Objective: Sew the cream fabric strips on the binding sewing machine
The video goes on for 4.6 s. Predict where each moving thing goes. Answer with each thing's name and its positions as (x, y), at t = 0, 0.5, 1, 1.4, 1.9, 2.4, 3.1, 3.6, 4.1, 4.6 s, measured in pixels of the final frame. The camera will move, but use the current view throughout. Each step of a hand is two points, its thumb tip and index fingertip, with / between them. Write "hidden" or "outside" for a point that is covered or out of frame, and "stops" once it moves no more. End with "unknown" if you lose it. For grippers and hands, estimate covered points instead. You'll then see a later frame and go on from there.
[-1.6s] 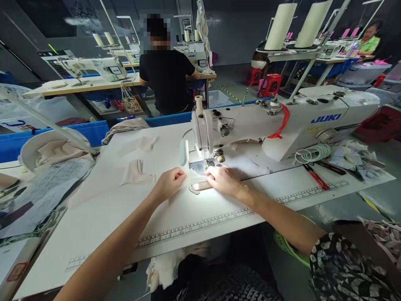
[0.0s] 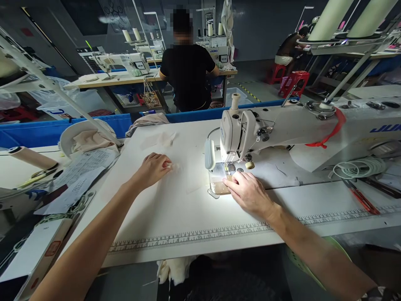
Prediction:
cream fabric piece: (168, 167) (169, 168) (161, 170) (175, 184) (192, 198) (193, 197) (195, 196) (196, 183) stops
left hand: (170, 168)/(169, 166) (168, 166)/(167, 169) (162, 166)/(162, 166) (185, 176)/(180, 178) (222, 176)/(215, 179) unknown
right hand: (231, 186)/(223, 183) (232, 186)/(222, 183) (233, 186)/(224, 182) (227, 188)/(224, 181) (228, 187)/(227, 187) (232, 185)/(230, 185) (229, 187)/(225, 183) (231, 183)/(227, 181) (241, 175)/(237, 178) (238, 163)/(239, 170)

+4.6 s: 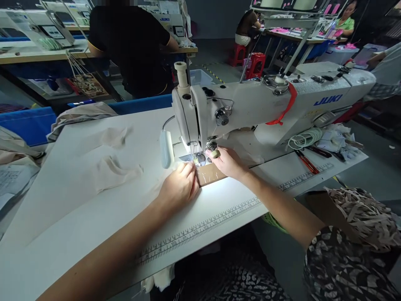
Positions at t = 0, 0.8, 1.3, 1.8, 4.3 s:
cream fabric piece: (162, 187) (159, 185) (173, 191) (140, 225) (119, 210)
cream fabric piece: (112, 174) (112, 174) (112, 174) (112, 174) (167, 204)
left hand: (197, 179)/(202, 171) (191, 170)/(195, 163) (175, 175)/(172, 182) (141, 196)/(138, 199) (194, 170)/(190, 175)
right hand: (208, 153)/(210, 159) (211, 154)/(215, 164) (183, 184)/(194, 181) (190, 177)/(189, 180) (204, 177)/(201, 175)

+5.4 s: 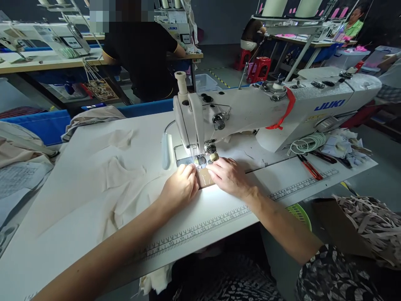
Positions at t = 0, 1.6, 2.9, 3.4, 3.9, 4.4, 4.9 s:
cream fabric piece: (122, 209) (159, 205) hidden hidden hidden hidden hidden
cream fabric piece: (157, 191) (166, 203) hidden hidden hidden hidden hidden
thin white strip: hidden hidden hidden (234, 154) (230, 159) (197, 176) (191, 175)
left hand: (196, 178)/(197, 176) (166, 167)/(162, 168) unknown
right hand: (211, 169)/(209, 172) (180, 203)/(177, 187) (219, 269)/(215, 270) (244, 155)/(245, 152) (241, 163)/(241, 163) (241, 162)/(240, 163) (244, 159)/(240, 162)

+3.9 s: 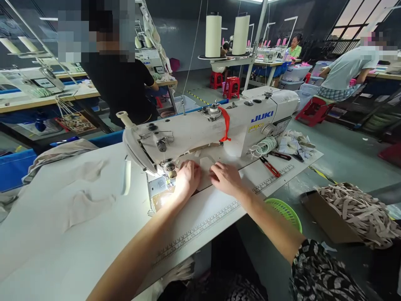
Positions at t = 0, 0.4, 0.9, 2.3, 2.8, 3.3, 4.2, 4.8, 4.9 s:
cream fabric piece: (85, 209) (85, 209) (82, 206) hidden (130, 228) (129, 230) (132, 209) (134, 208) (135, 203)
thin white strip: (204, 171) (171, 194) (165, 194) (168, 197) (169, 196) (169, 196) (174, 186) (176, 184) (177, 182)
left hand: (197, 169)/(197, 170) (153, 204)/(151, 205) (99, 211)/(99, 211) unknown
right hand: (212, 174)/(212, 174) (212, 173)/(211, 174) (212, 170)/(209, 173) (170, 204)/(169, 200) (174, 198)/(174, 198) (170, 202)/(171, 200) (184, 183)/(182, 184) (182, 177)/(183, 181) (181, 174)/(183, 179)

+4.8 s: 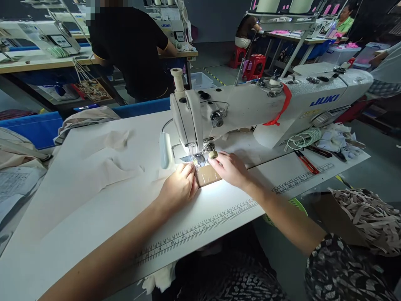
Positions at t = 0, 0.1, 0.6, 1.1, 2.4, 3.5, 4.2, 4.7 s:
cream fabric piece: (162, 182) (163, 178) (162, 179) (171, 183) (116, 215) stops
cream fabric piece: (112, 173) (112, 173) (112, 173) (112, 173) (111, 173) (165, 207) (174, 199) (174, 200)
thin white strip: (200, 165) (202, 164) (201, 163) (188, 170) hidden hidden hidden hidden
left hand: (196, 178)/(197, 171) (196, 178)/(197, 171) (193, 174)/(195, 170) (173, 168)/(173, 173) (124, 178)/(133, 177) (177, 189)/(174, 197) (190, 173)/(187, 177) (189, 173)/(186, 178)
right hand: (210, 159)/(210, 163) (209, 155)/(210, 161) (208, 153)/(211, 161) (204, 168)/(202, 173) (202, 175)/(199, 176) unknown

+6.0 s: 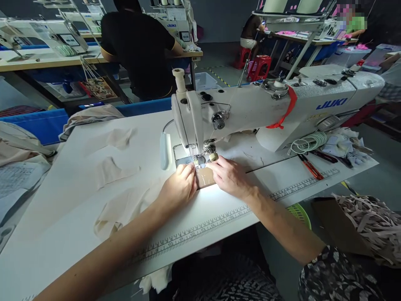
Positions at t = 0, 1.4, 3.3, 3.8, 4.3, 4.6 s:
cream fabric piece: (118, 213) (146, 206) hidden hidden hidden hidden
thin white strip: hidden hidden (237, 160) (240, 158) (241, 156) (224, 177)
left hand: (196, 178)/(198, 172) (166, 173)/(160, 174) unknown
right hand: (216, 169)/(208, 170) (172, 231)/(166, 199) (245, 206)/(240, 210) (248, 159)/(247, 160) stops

